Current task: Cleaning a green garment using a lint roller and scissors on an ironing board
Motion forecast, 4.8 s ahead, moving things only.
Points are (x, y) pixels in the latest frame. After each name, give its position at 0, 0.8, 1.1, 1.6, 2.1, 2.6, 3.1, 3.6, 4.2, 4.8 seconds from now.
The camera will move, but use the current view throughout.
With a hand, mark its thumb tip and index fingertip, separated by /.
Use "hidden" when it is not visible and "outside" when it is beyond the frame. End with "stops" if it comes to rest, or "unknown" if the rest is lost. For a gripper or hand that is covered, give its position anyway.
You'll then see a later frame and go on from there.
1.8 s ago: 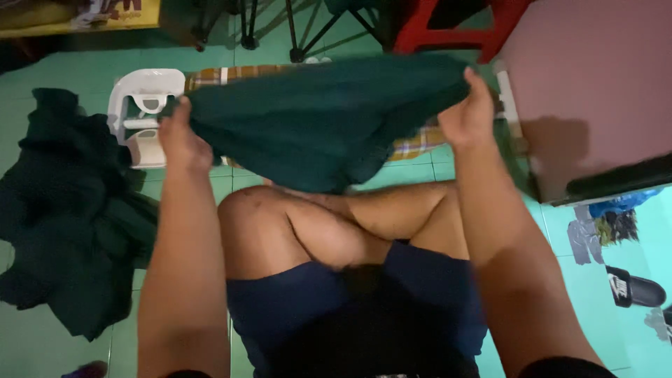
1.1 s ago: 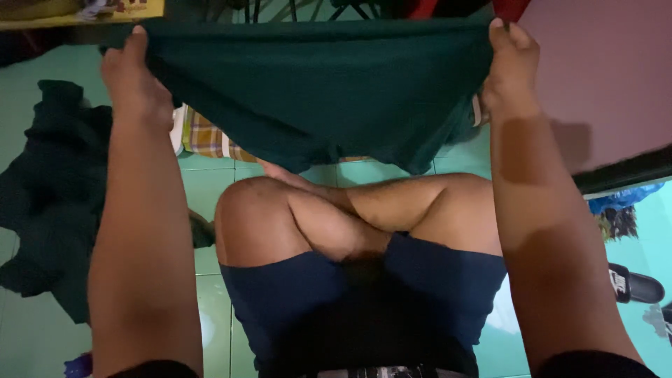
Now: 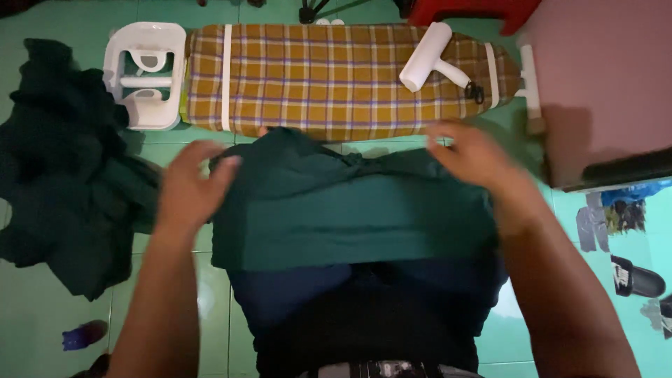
dark green T-shirt: (355, 210) (357, 190) (356, 197) (356, 212) (352, 216) (346, 210) (348, 207) (349, 209) (346, 216) (344, 205)
left hand: (230, 157)/(225, 150) (262, 136)/(256, 125) (263, 152)/(264, 142) (275, 164)/(281, 151) (283, 170)/(295, 157) (272, 164)/(282, 145) (283, 158)/(290, 143) (278, 156)/(285, 141) (288, 157)/(296, 145) (268, 155)/(273, 142)
right hand: (428, 143)/(425, 135) (466, 131)/(474, 133) (451, 138)/(447, 119) (415, 184)/(410, 164) (359, 185)/(357, 169) (371, 157)/(380, 142) (394, 145)/(400, 136) (400, 153)/(408, 147) (359, 178)/(358, 153) (381, 136)/(383, 131)

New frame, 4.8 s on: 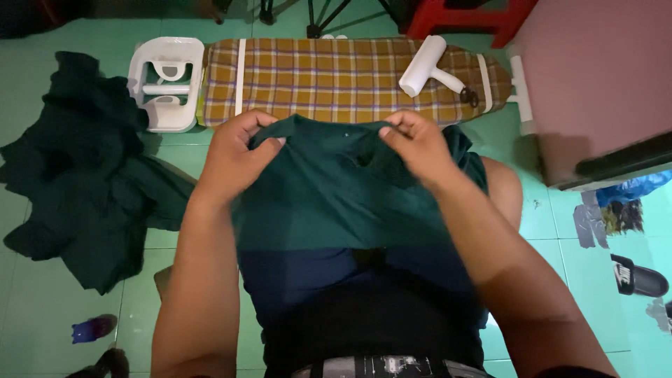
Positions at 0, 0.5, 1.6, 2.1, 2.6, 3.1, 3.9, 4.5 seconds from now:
dark green T-shirt: (349, 191) (350, 187) (396, 158) (389, 169) (407, 79) (339, 110) (326, 162) (327, 139)
left hand: (281, 141)/(285, 129) (277, 141)/(277, 133) (388, 65)/(388, 79) (385, 140)/(402, 105) (280, 1)/outside (187, 89)/(194, 99) (116, 183)/(144, 125) (179, 91)/(185, 96)
right hand: (382, 131)/(384, 126) (425, 127)/(414, 99) (479, 114)/(469, 99) (409, 100)/(412, 83) (506, 52)/(510, 33) (560, 66)/(563, 66) (588, 86)/(576, 79) (474, 66)/(470, 70)

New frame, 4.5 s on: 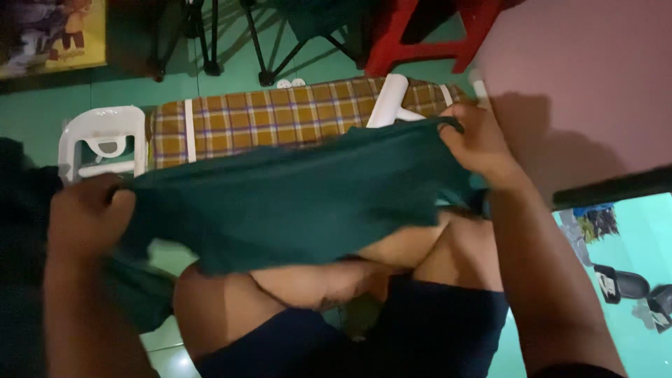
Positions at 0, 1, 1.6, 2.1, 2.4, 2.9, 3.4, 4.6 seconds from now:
dark green T-shirt: (299, 200) (285, 150) stops
white lint roller: (390, 103) (390, 103) (390, 103) (390, 103) (390, 103) (390, 103) (390, 103) (456, 94)
small black scissors: hidden (441, 117) (441, 141) (436, 153) (439, 150) (445, 144) hidden hidden
left hand: (120, 194)/(129, 194) (285, 144)/(259, 129) (279, 136)/(255, 123) (278, 139)/(256, 126) (279, 136)/(257, 124) stops
right hand: (445, 125)/(441, 127) (432, 104)/(448, 84) (436, 146)/(442, 136) (439, 136)/(436, 150) (447, 161)/(452, 158) (458, 127)/(468, 122) (433, 107)/(467, 96) (429, 117)/(445, 113)

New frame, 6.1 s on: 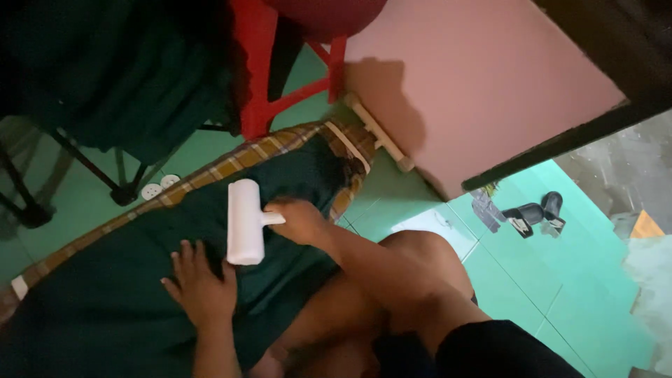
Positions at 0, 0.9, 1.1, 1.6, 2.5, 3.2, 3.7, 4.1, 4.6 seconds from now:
white lint roller: (248, 222) (228, 225) (234, 222) (246, 215) (264, 212) (291, 188) (258, 207) (302, 173) (274, 201)
left hand: (224, 260)/(198, 243) (203, 263)/(195, 247) (193, 262)/(183, 243) (193, 260)/(179, 241) (196, 261)/(180, 241) (199, 261)/(179, 245) (200, 262)/(180, 244) (201, 257)/(177, 241) (200, 257)/(177, 240)
right hand: (273, 229)/(265, 212) (264, 196)/(256, 196) (262, 192)/(263, 188) (278, 182)/(278, 179) (284, 181)/(287, 182) (319, 166)/(319, 166) (290, 178)/(291, 178) (341, 153)/(342, 152) (356, 174)/(361, 155)

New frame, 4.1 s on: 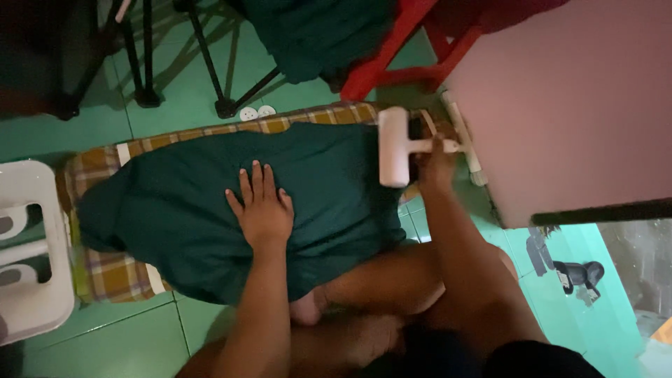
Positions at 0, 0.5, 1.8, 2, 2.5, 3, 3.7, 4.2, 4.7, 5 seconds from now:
dark green T-shirt: (257, 208) (257, 208) (257, 208) (257, 208) (263, 203) (277, 199) (274, 201) (277, 197) (282, 196) (293, 193)
white lint roller: (396, 147) (357, 165) stops
right hand: (434, 143)/(431, 142) (429, 170)/(441, 153) (433, 112)/(433, 110) (426, 153)/(432, 144) (398, 163)/(399, 153) (438, 149)/(432, 147) (413, 154)/(417, 142) (426, 165)/(431, 165) (431, 161)/(438, 154) (439, 147)/(448, 145)

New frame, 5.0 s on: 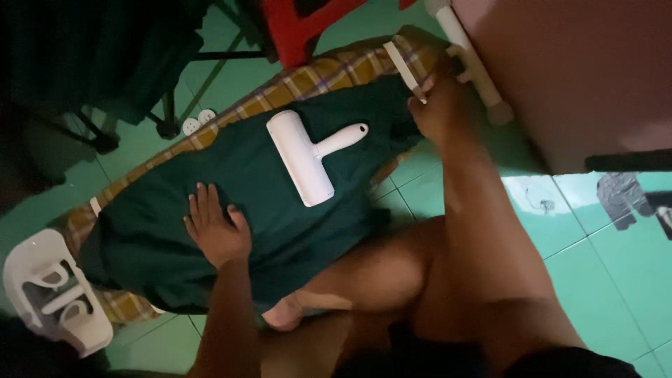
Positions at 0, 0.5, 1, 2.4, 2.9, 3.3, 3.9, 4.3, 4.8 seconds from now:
dark green T-shirt: (236, 208) (239, 206) (240, 205) (253, 207) (250, 212) (248, 208) (250, 211) (252, 203) (235, 205)
left hand: (229, 207)/(210, 186) (230, 209)/(212, 186) (228, 207)/(212, 185) (232, 207)/(213, 186) (233, 208)/(212, 186) (174, 206)/(123, 201) (82, 219)/(86, 239) (105, 206)/(83, 203) (237, 189)/(209, 168)
right hand: (411, 97)/(424, 90) (386, 147)/(399, 143) (416, 116)/(417, 116) (405, 99)/(417, 88) (403, 94)/(406, 71) (397, 92)/(409, 72) (379, 86)/(391, 76) (389, 76)/(388, 60) (385, 69)/(379, 46)

